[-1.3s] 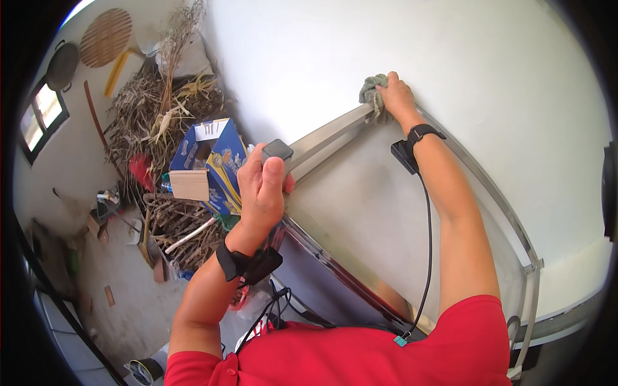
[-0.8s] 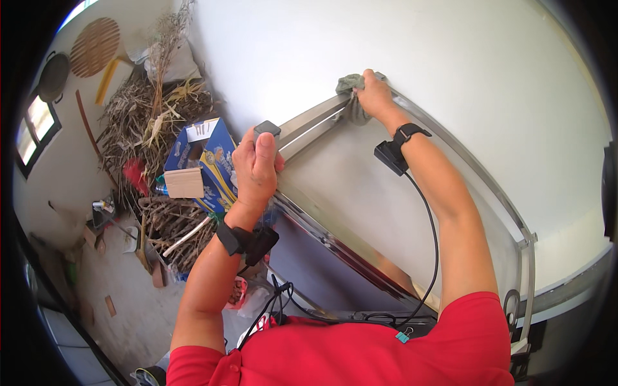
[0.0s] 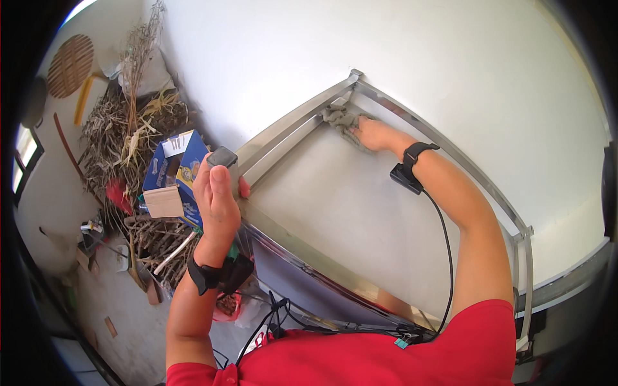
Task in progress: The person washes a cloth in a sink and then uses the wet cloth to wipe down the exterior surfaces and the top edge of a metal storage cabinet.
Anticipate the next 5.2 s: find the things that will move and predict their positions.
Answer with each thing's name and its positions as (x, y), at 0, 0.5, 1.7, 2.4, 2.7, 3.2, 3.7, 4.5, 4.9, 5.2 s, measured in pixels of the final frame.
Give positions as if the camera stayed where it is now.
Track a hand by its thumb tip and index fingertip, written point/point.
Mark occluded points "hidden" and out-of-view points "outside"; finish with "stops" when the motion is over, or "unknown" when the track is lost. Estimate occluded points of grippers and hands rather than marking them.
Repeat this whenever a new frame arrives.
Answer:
grey-green cleaning cloth: (344, 122) (345, 109) (365, 125) (321, 145) (314, 187) (327, 135) (329, 127) (342, 139) (339, 121) (313, 136)
right hand: (349, 128)/(359, 122) (357, 114)/(360, 115) (368, 133)/(372, 130) (328, 163)/(334, 145) (335, 207)/(327, 178) (344, 130)/(344, 118) (351, 127)/(353, 112) (367, 135)/(367, 122) (357, 119)/(359, 106) (332, 134)/(332, 119)

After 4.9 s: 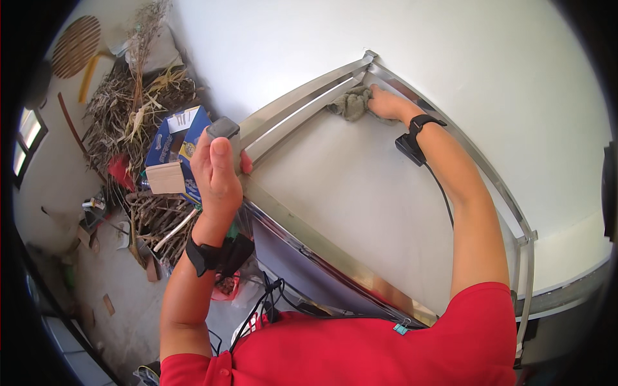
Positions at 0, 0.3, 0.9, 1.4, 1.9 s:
grey-green cleaning cloth: (351, 103) (323, 116) (281, 169) (330, 113) (345, 99)
right hand: (370, 102)/(373, 90) (343, 116)/(344, 100) (309, 159)/(290, 142) (360, 112)/(348, 100) (359, 100)/(358, 86)

